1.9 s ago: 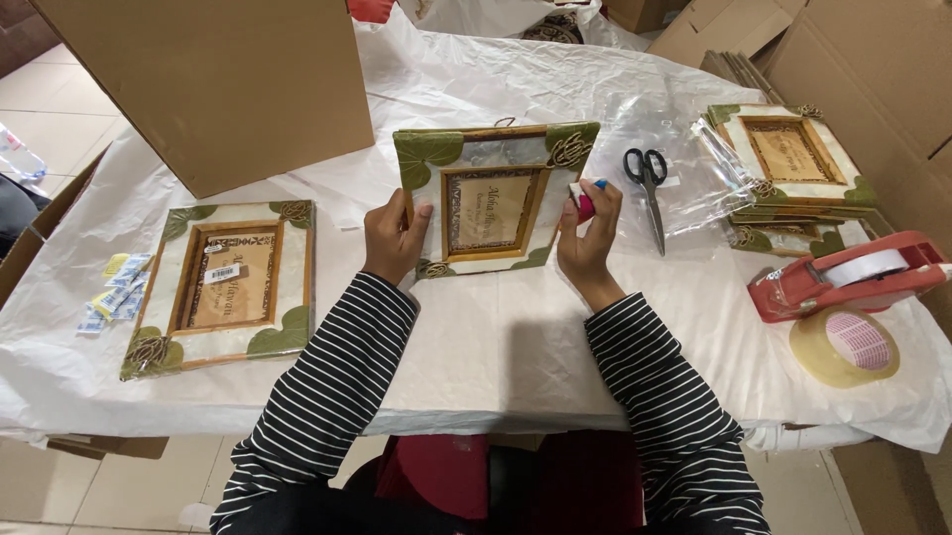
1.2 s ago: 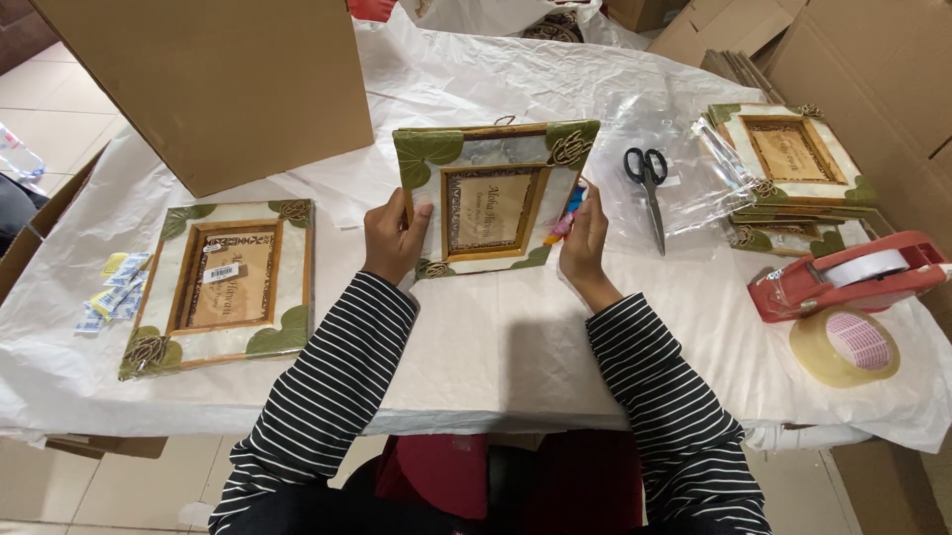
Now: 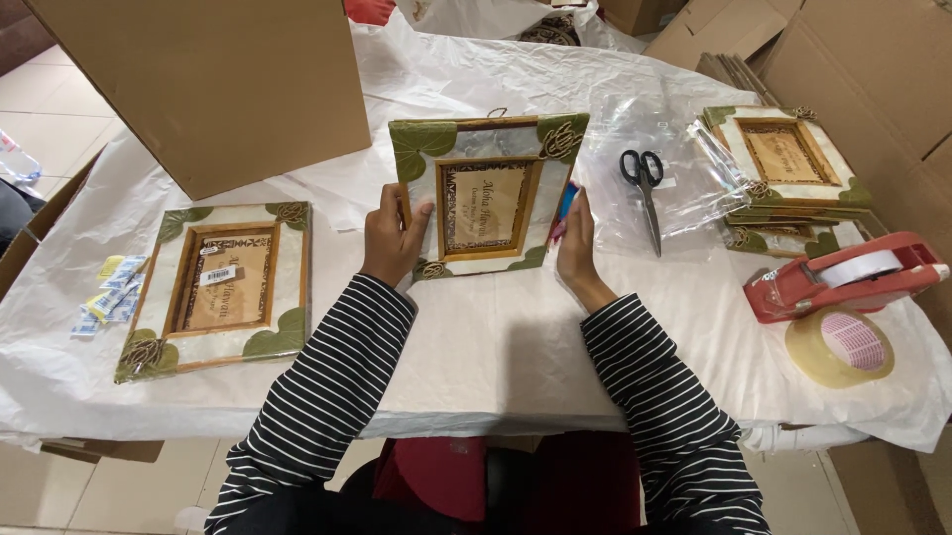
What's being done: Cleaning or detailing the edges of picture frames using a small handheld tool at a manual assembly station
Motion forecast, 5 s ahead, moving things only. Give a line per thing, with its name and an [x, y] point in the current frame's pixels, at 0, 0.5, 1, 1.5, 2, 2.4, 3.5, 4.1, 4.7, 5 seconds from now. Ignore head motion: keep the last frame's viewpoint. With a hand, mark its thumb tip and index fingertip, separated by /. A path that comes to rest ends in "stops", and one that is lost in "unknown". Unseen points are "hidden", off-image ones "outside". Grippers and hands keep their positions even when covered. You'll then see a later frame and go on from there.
small blue, pink and white cloth: [564, 213] [560, 200] [561, 200] [530, 208] [494, 230] [481, 245] [470, 240] [503, 220] [498, 214] [486, 222]
left hand: [428, 204]/[413, 201] [428, 203]/[413, 199] [424, 203]/[411, 195] [427, 203]/[413, 196] [424, 203]/[413, 195] [425, 201]/[412, 194] [448, 215]/[419, 192] [459, 221]/[424, 197] [463, 224]/[428, 198] [462, 231]/[429, 203]
right hand: [579, 203]/[576, 178] [559, 196]/[551, 194] [557, 193]/[555, 194] [524, 219]/[534, 218] [501, 242]/[498, 240] [484, 256]/[485, 259] [470, 267]/[462, 254] [521, 232]/[502, 207] [482, 244]/[512, 203] [463, 262]/[494, 200]

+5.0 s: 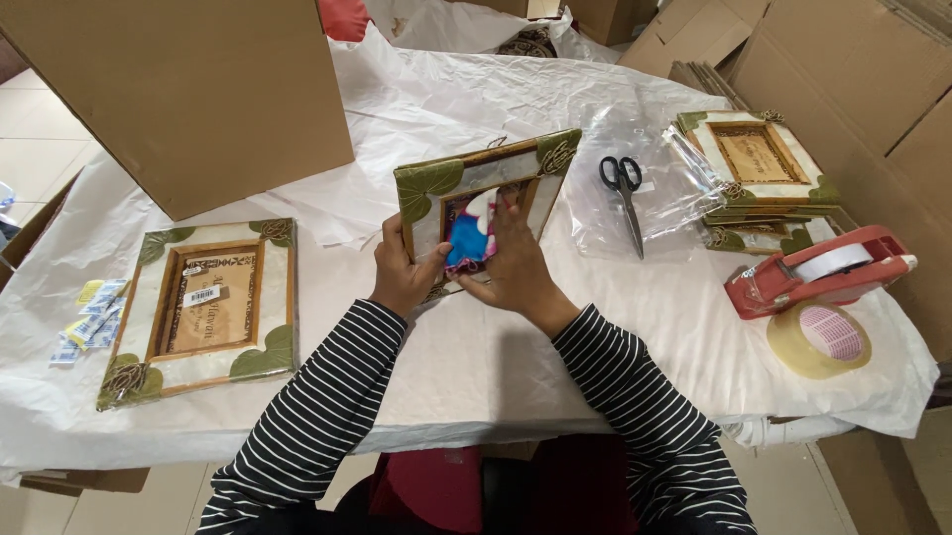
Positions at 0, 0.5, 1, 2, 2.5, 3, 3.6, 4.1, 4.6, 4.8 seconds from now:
white picture frame with green leaf corners: [483, 221] [476, 220] [466, 211] [462, 209] [455, 207] [451, 204] [456, 205] [458, 207] [464, 211] [467, 212]
small blue, pink and white cloth: [472, 233] [459, 238] [480, 218] [464, 231] [464, 232] [447, 251] [460, 250] [472, 241] [455, 261] [451, 269]
left hand: [448, 243]/[415, 217] [439, 234]/[411, 212] [425, 221]/[406, 203] [420, 220]/[401, 201] [414, 215]/[395, 200] [409, 213]/[390, 199] [413, 217]/[393, 202] [415, 217]/[397, 203] [417, 220]/[400, 207] [417, 219]/[404, 208]
right hand: [450, 273]/[479, 212] [434, 288]/[455, 242] [444, 278]/[466, 218] [432, 296]/[448, 232] [433, 298]/[450, 240] [441, 305]/[450, 280] [463, 266]/[461, 263] [478, 245]/[477, 245] [453, 278]/[446, 271] [452, 280]/[444, 265]

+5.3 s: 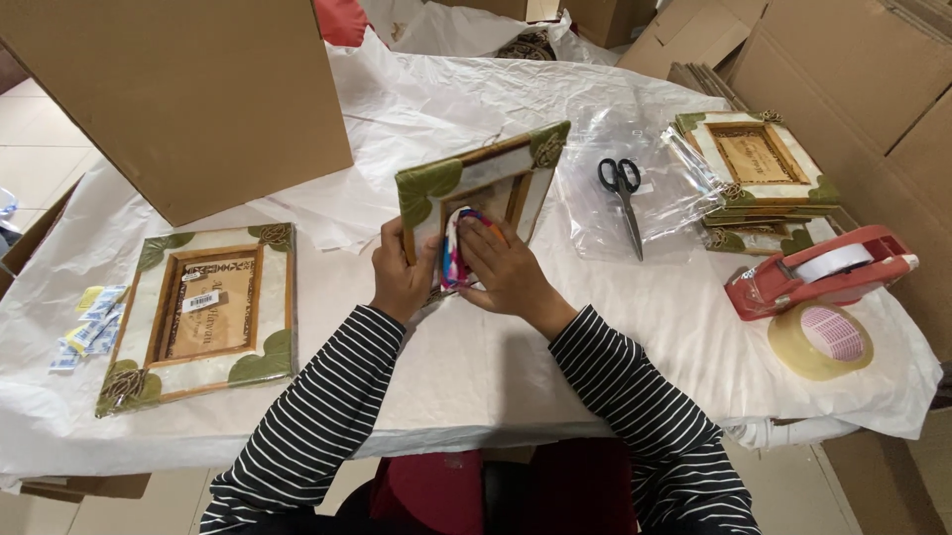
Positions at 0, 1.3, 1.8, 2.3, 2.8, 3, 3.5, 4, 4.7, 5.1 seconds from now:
white picture frame with green leaf corners: [480, 220] [437, 203] [441, 204] [464, 213] [487, 223] [498, 224] [480, 219] [447, 205] [461, 209] [457, 209]
small blue, pink and white cloth: [458, 248] [456, 232] [453, 243] [459, 237] [475, 237] [481, 243] [499, 203] [458, 234] [460, 266] [458, 277]
left hand: [436, 237]/[414, 221] [385, 203]/[383, 203] [394, 203]/[388, 203] [424, 225]/[407, 217] [441, 253]/[428, 235] [446, 254]/[439, 243] [433, 238]/[426, 224] [397, 206]/[398, 203] [413, 217]/[410, 216] [408, 215]/[407, 213]
right hand: [448, 289]/[451, 238] [454, 295]/[457, 238] [441, 319]/[439, 269] [443, 303]/[442, 257] [460, 283]/[469, 242] [471, 286]/[475, 243] [475, 256]/[500, 207] [458, 281]/[461, 249] [452, 292]/[446, 254] [448, 295]/[447, 275]

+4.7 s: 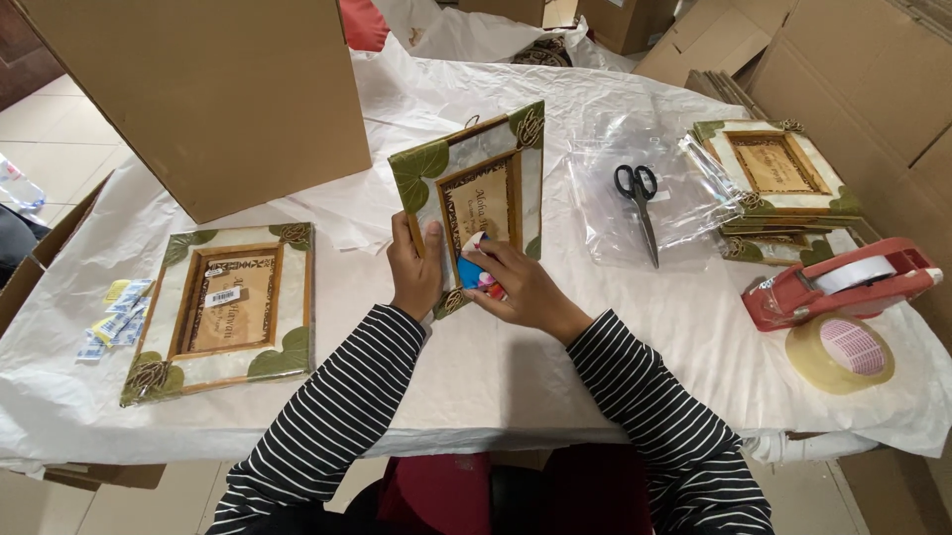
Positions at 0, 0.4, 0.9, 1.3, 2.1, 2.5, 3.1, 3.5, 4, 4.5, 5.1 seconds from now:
white picture frame with green leaf corners: [479, 213] [475, 212] [478, 214] [483, 217] [500, 221] [503, 223] [470, 207] [473, 206] [514, 223] [486, 215] [475, 206]
small blue, pink and white cloth: [476, 269] [473, 280] [493, 248] [507, 237] [513, 211] [503, 218] [474, 256] [483, 255] [502, 241] [486, 234] [481, 263]
left hand: [431, 219]/[429, 218] [427, 217]/[426, 215] [430, 218]/[428, 216] [435, 224]/[434, 221] [451, 243]/[446, 234] [453, 246]/[452, 235] [417, 219]/[420, 216] [420, 220]/[422, 219] [458, 253]/[453, 246] [437, 231]/[439, 221] [423, 218]/[428, 220]
right hand: [467, 294]/[463, 256] [463, 297]/[463, 278] [491, 268]/[486, 268] [504, 252]/[500, 251] [494, 250]/[514, 200] [477, 278]/[496, 213] [464, 313]/[461, 271] [474, 286]/[476, 261] [487, 274]/[495, 235] [479, 264]/[483, 218] [481, 279]/[480, 255]

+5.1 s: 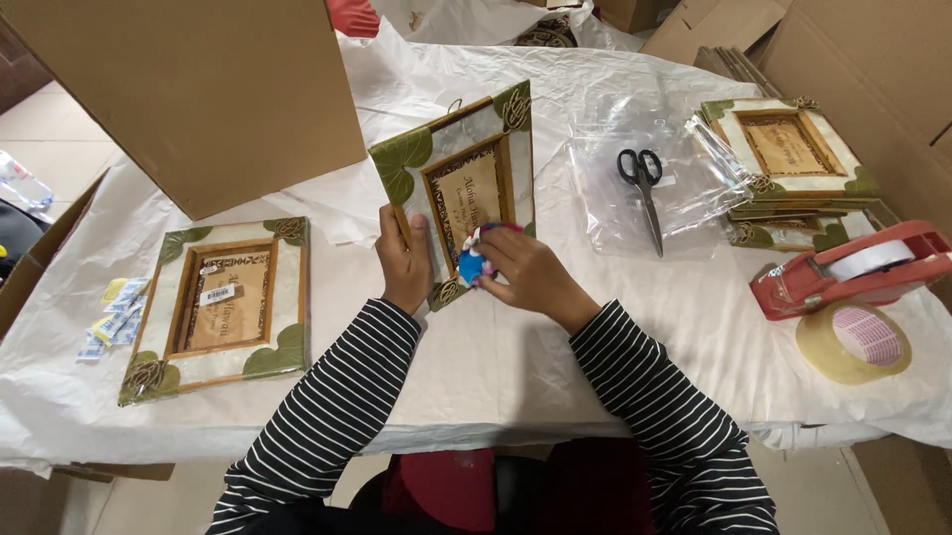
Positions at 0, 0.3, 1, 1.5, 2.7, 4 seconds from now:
white picture frame with green leaf corners: [467, 199] [486, 208] [473, 207] stops
small blue, pink and white cloth: [476, 257] [497, 207] [486, 242] [486, 246] [452, 278] [440, 313]
left hand: [413, 213]/[419, 214] [434, 230]/[432, 222] [417, 220]/[421, 218] [412, 214]/[421, 218] stops
right hand: [477, 273]/[475, 248] [484, 246]/[496, 197] [488, 254]/[488, 226] [499, 251]/[491, 232] [451, 308]/[441, 251] [450, 297]/[441, 294]

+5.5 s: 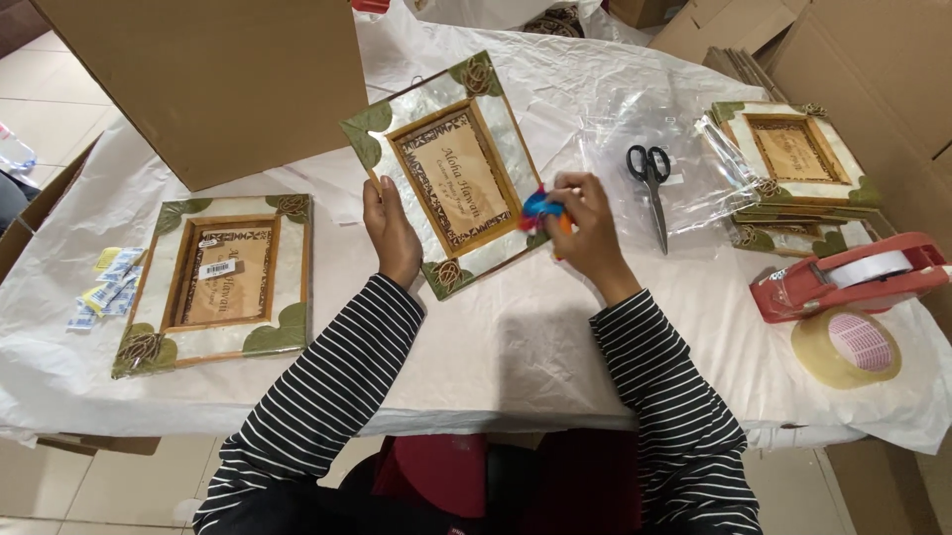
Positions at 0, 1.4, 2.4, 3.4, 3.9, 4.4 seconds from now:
white picture frame with green leaf corners: [452, 180] [504, 216] [499, 213] [511, 220] [504, 215] [508, 222]
small blue, pink and white cloth: [543, 213] [606, 189] [441, 279] [435, 177] [594, 153] [594, 145]
left hand: [382, 180]/[392, 196] [426, 220]/[442, 197] [417, 245]/[441, 191] [446, 225]/[442, 205] [452, 210]/[438, 194] [450, 216]/[440, 200]
right hand: [550, 211]/[548, 201] [615, 187]/[629, 193] [452, 306]/[450, 282] [451, 212]/[451, 179] [611, 165]/[617, 149] [611, 151]/[605, 126]

